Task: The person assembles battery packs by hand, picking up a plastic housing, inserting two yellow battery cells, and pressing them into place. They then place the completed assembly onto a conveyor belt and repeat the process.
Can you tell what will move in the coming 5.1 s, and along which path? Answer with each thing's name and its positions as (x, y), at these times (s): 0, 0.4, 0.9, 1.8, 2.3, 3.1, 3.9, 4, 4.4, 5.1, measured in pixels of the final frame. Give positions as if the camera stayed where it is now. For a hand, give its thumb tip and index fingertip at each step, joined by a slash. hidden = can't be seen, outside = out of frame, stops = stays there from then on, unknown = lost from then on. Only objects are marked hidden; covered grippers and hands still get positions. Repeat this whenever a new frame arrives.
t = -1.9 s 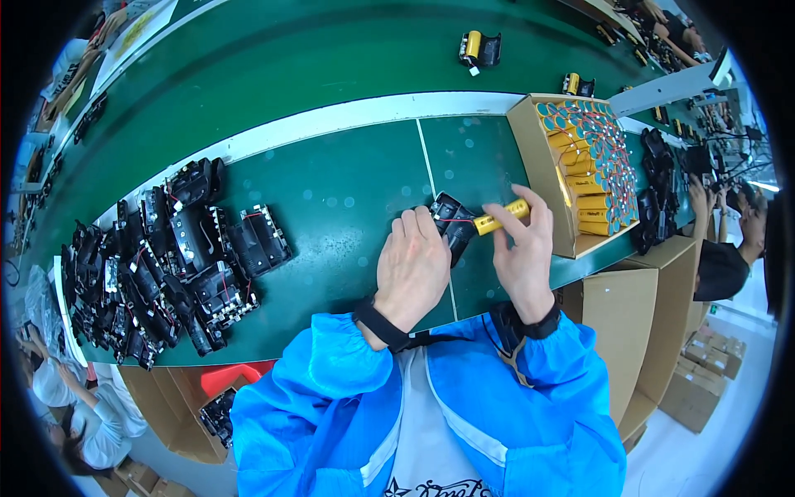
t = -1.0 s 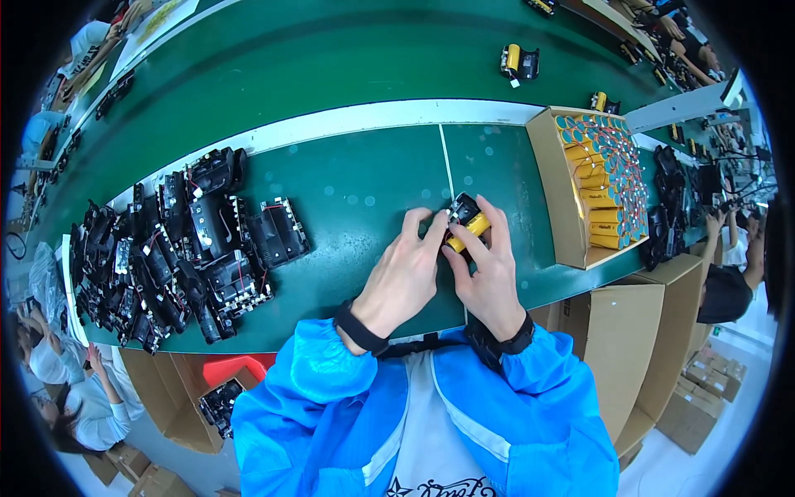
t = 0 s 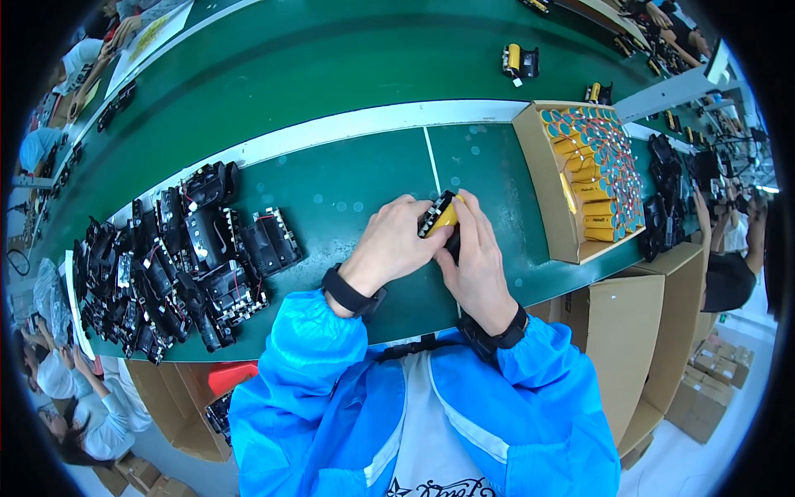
black plastic housing: (439, 219) (448, 225) (407, 78) (426, 65) stops
yellow battery cell: (443, 217) (445, 211) (389, 62) (413, 66) stops
black plastic housing: (271, 242) (271, 242) (271, 242) (330, 240) (418, 223) (426, 225) (420, 221) (422, 224) (430, 229) (440, 212)
yellow battery cell: hidden hidden hidden (516, 288) (488, 274) hidden (454, 279) (455, 274) (458, 252) (467, 218)
left hand: (438, 236)/(428, 215) (439, 229)/(422, 219) (402, 77)/(381, 79) (313, 257)/(337, 194) (417, 238)/(390, 205) (420, 236)/(404, 216) (409, 243)/(402, 216) (411, 240)/(401, 216) (419, 245)/(405, 217) (429, 242)/(414, 204)
right hand: (443, 247)/(455, 201) (481, 238)/(480, 210) (564, 204)/(566, 190) (534, 254)/(509, 249) (482, 235)/(470, 242) (426, 228)/(422, 222) (410, 226)/(409, 224) (417, 231)/(417, 225) (453, 263)/(454, 247) (445, 246)/(452, 217)

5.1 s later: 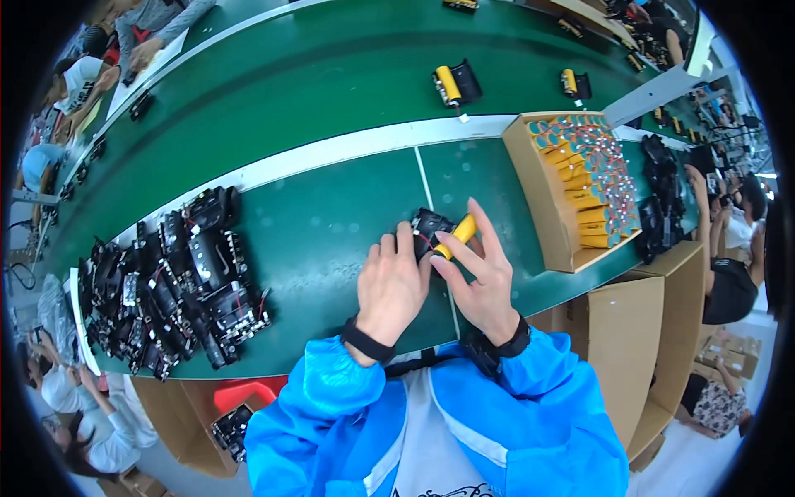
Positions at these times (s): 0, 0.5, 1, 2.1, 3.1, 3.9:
black plastic housing: (430, 232) (421, 229) (413, 227) (401, 234) (415, 89) (415, 89)
yellow battery cell: (456, 237) (431, 243) (424, 231) (396, 223) (402, 91) (402, 91)
black plastic housing: hidden hidden hidden hidden (164, 240) (300, 258)
left hand: (421, 262)/(404, 226) (398, 274)/(408, 241) (389, 269)/(400, 248) (409, 238)/(392, 221) (202, 246)/(184, 261) (296, 284)/(273, 267)
right hand: (436, 265)/(441, 237) (421, 263)/(417, 242) (410, 260)/(425, 217) (574, 179)/(577, 177) (536, 242)/(519, 259) (479, 258)/(466, 258)

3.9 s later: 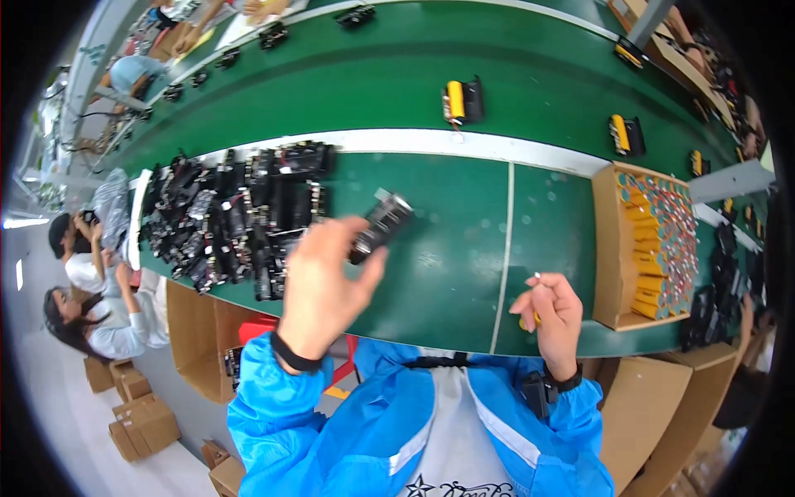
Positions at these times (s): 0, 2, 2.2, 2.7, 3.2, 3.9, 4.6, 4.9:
black plastic housing: (380, 226) (497, 254) (499, 256) (499, 253) (486, 253) (491, 251) (482, 252) (478, 244)
yellow battery cell: (532, 321) (511, 298) (509, 301) (529, 268) (497, 259) (494, 263) (488, 257) (484, 243)
left hand: (368, 248)/(353, 226) (482, 276)/(476, 238) (487, 274)/(476, 237) (487, 272)/(476, 236) (459, 284)/(476, 246) (455, 282)/(473, 262) (461, 270)/(475, 245) (474, 259)/(468, 241)
right hand: (540, 284)/(528, 280) (497, 283)/(502, 268) (507, 316)/(511, 293) (512, 283)/(522, 260) (477, 275)/(480, 256) (474, 277)/(483, 254) (470, 277)/(491, 243) (467, 277)/(494, 240)

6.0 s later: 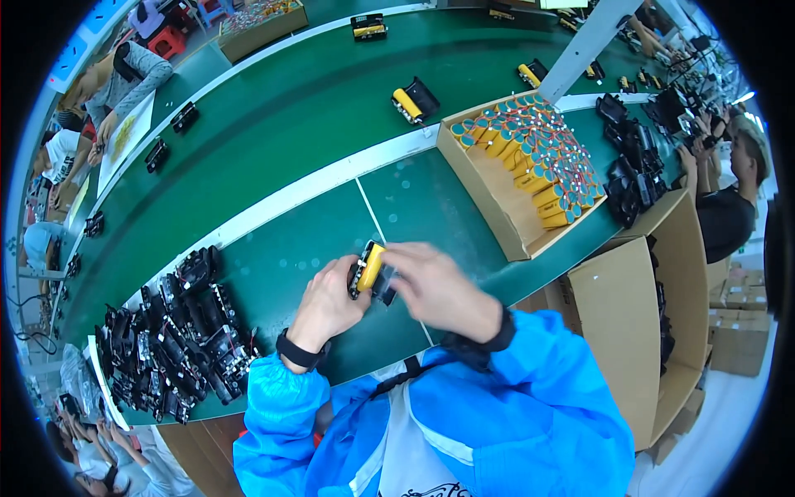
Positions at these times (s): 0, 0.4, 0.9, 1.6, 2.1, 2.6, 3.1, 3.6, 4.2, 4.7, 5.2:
black plastic housing: (373, 273) (358, 197) (282, 153) stops
yellow battery cell: (370, 267) (348, 191) (283, 152) stops
black plastic housing: hidden hidden hidden (170, 268) (359, 269) (355, 274) (338, 269) (340, 271) (341, 270) (341, 269) (342, 261)
yellow battery cell: hidden hidden (530, 200) (443, 315) (429, 309) (387, 304) (344, 299) (344, 299) (344, 299) (367, 272) (334, 272)
left hand: (371, 289)/(357, 260) (356, 213)/(332, 213) (253, 174)/(238, 177) (196, 279)/(192, 273) (383, 296)/(378, 284) (368, 292)/(345, 254) (365, 292)/(345, 253) (373, 284)/(350, 253) (374, 279)/(353, 256) stops
right hand: (403, 274)/(390, 247) (485, 145)/(489, 144) (583, 150)/(570, 152) (464, 249)/(456, 253) (424, 269)/(417, 274) (382, 273)/(380, 268) (376, 270)/(374, 267) (374, 267)/(370, 263) (372, 263)/(371, 258) (420, 277)/(409, 256) (388, 281)/(380, 258)

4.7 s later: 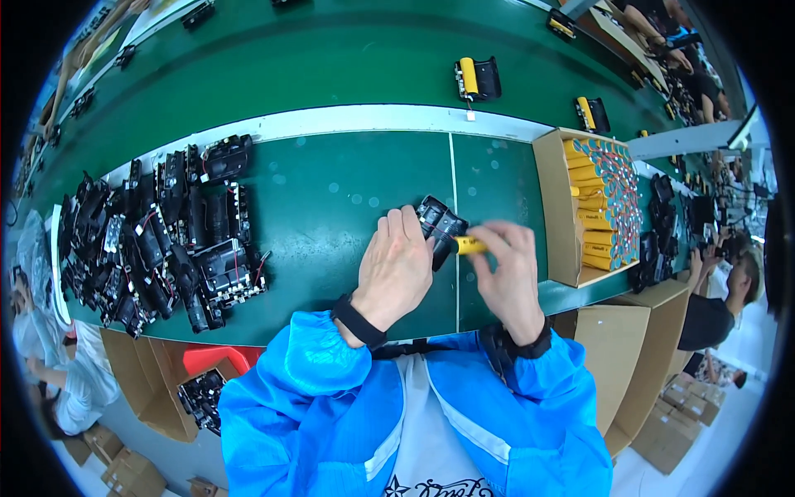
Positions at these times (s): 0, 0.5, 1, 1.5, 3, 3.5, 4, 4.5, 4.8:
black plastic housing: (439, 229) (437, 219) (431, 221) (433, 221) (468, 128) (469, 66) stops
yellow battery cell: (472, 245) (458, 235) (440, 232) (440, 228) (468, 107) (468, 59) stops
black plastic housing: hidden hidden hidden hidden outside outside (476, 71) (448, 214) (454, 220)
yellow battery cell: hidden hidden hidden hidden (627, 238) (593, 295) (513, 282) (485, 263) (470, 261)
left hand: (429, 244)/(412, 211) (428, 245)/(412, 216) (400, 266)/(413, 235) (384, 258)/(408, 233) (431, 145)/(410, 126) (356, 7)/outside (401, 103)/(426, 85) (416, 212)/(398, 186) (421, 225)/(400, 197)
right hand: (471, 260)/(471, 235) (446, 252)/(451, 227) (425, 246)/(428, 223) (415, 249)/(429, 215) (611, 243)/(622, 224) (608, 292)/(591, 270) (536, 237)/(521, 242) (479, 223)/(470, 229) (454, 224)/(447, 226)

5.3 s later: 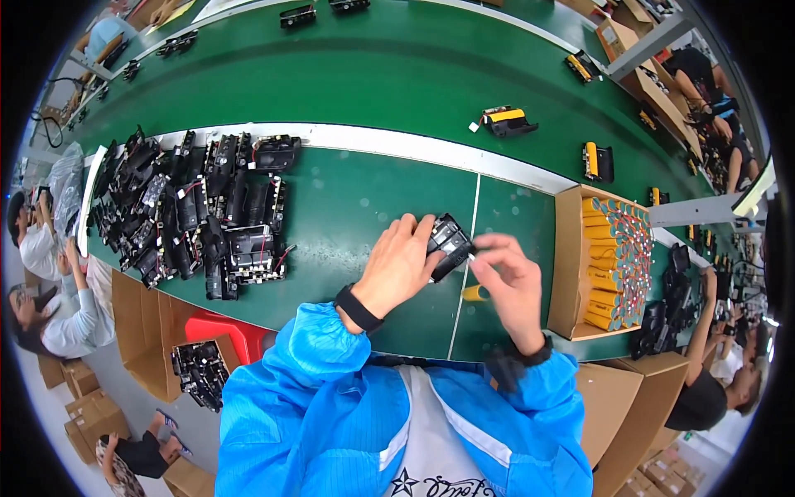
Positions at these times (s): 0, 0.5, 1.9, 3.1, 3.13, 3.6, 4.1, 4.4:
black plastic housing: (448, 246) (435, 239) (444, 235) (409, 245) (409, 245) (412, 245) (430, 223) (441, 228)
yellow battery cell: (476, 293) hidden (493, 249) (465, 238) (465, 237) (458, 233) (438, 232) (435, 234)
left hand: (436, 256)/(430, 220) (437, 255)/(430, 221) (447, 256)/(430, 219) (433, 256)/(438, 239) (433, 256)/(437, 241) (429, 257)/(427, 247) (434, 243)/(420, 235) (434, 247)/(419, 231)
right hand: (476, 263)/(473, 262) (446, 245)/(446, 238) (482, 262)/(486, 243) (451, 250)/(458, 229) (451, 250)/(459, 228) (446, 252)/(460, 223) (424, 255)/(453, 214) (426, 259)/(455, 216)

